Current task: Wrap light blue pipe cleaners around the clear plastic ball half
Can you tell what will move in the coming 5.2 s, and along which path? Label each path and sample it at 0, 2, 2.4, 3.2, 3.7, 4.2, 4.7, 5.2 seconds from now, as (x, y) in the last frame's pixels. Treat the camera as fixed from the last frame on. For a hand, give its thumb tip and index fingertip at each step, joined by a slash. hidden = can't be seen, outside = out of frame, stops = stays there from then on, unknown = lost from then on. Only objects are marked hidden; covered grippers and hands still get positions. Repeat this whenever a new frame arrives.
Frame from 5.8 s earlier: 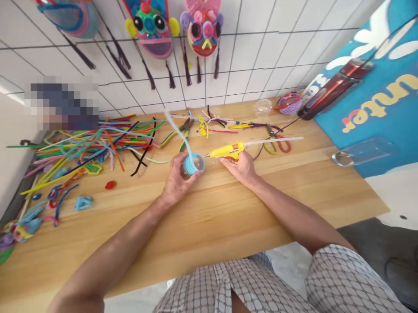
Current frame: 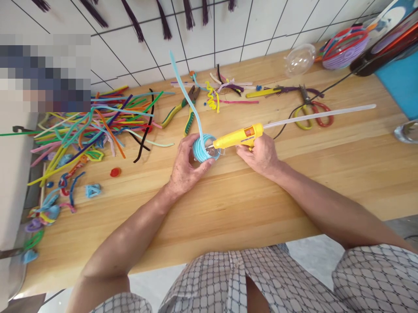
yellow hot glue gun: (240, 137) (242, 135) (248, 126) (354, 90) (303, 117) (298, 112) (303, 109) (284, 99)
right hand: (241, 145)/(241, 144) (235, 144)/(239, 139) (236, 137)/(241, 135) (337, 103)/(342, 98) (309, 128)/(310, 120) (306, 122)/(305, 117) (303, 126)/(305, 119) (291, 111)/(288, 106)

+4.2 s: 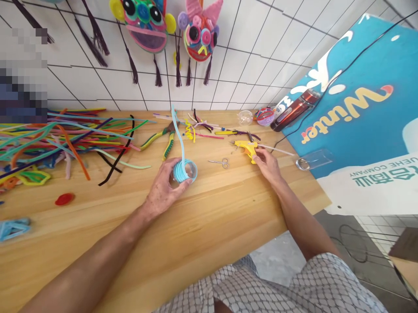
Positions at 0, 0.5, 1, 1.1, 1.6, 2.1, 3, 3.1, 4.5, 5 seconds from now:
yellow hot glue gun: (248, 148) (250, 146) (239, 139) (236, 137) (237, 149) stops
red and yellow handled scissors: (252, 149) (252, 149) (252, 149) (252, 149) (252, 149) (254, 143) (268, 139) (265, 139) (250, 133) (248, 134)
right hand: (253, 155)/(252, 151) (251, 157)/(252, 153) (244, 147)/(242, 143) (241, 146)/(238, 143) (240, 161)/(240, 154) (251, 150)/(253, 145) (267, 143)/(269, 138) (264, 141)/(266, 138) (250, 136)/(249, 136) (251, 170)/(250, 169)

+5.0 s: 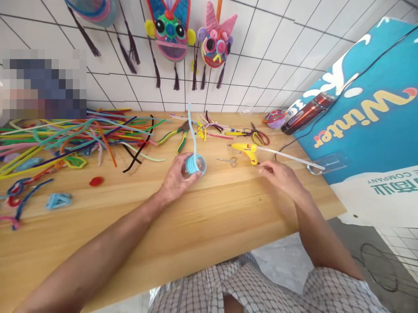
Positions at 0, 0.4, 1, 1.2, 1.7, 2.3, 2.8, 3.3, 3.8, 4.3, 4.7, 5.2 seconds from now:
left hand: (200, 172)/(193, 155) (201, 173)/(193, 155) (201, 175)/(197, 155) (202, 175)/(198, 156) (201, 178)/(198, 157) (201, 178)/(200, 157) (200, 175)/(200, 160) (198, 174)/(198, 158) (198, 173)/(197, 158) stops
right hand: (259, 169)/(258, 169) (206, 172)/(207, 156) (203, 172)/(193, 164) (204, 171)/(194, 160) (206, 164)/(201, 162) (203, 163)/(204, 163) (201, 165)/(202, 165) (202, 174)/(197, 167) (199, 179)/(195, 166) (199, 178)/(196, 165) stops

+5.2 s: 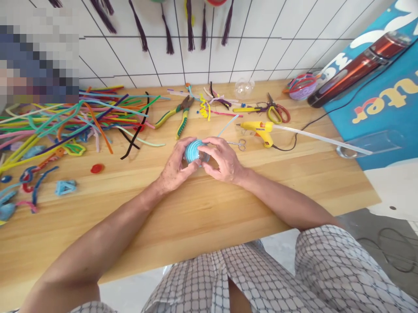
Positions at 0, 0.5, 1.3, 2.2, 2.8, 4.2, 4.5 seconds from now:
left hand: (201, 162)/(196, 140) (192, 158)/(195, 139) (201, 163)/(196, 141) (196, 159)/(194, 145) stops

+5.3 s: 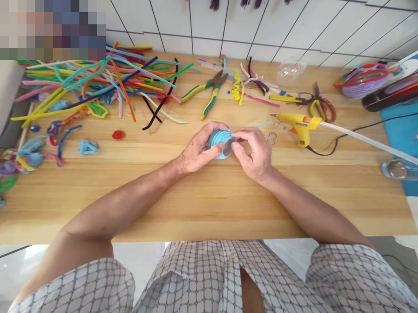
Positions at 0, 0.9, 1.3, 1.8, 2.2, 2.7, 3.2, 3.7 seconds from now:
left hand: (226, 146)/(227, 131) (228, 149)/(232, 137) (228, 150)/(232, 136) (226, 142)/(226, 132) (222, 134)/(223, 128) (222, 136)/(224, 128) (223, 140)/(223, 125) (223, 140)/(224, 126)
right hand: (233, 143)/(230, 137) (234, 139)/(236, 144) (235, 138)/(237, 144) (232, 146)/(233, 133) (224, 153)/(228, 131) (224, 154)/(226, 132) stops

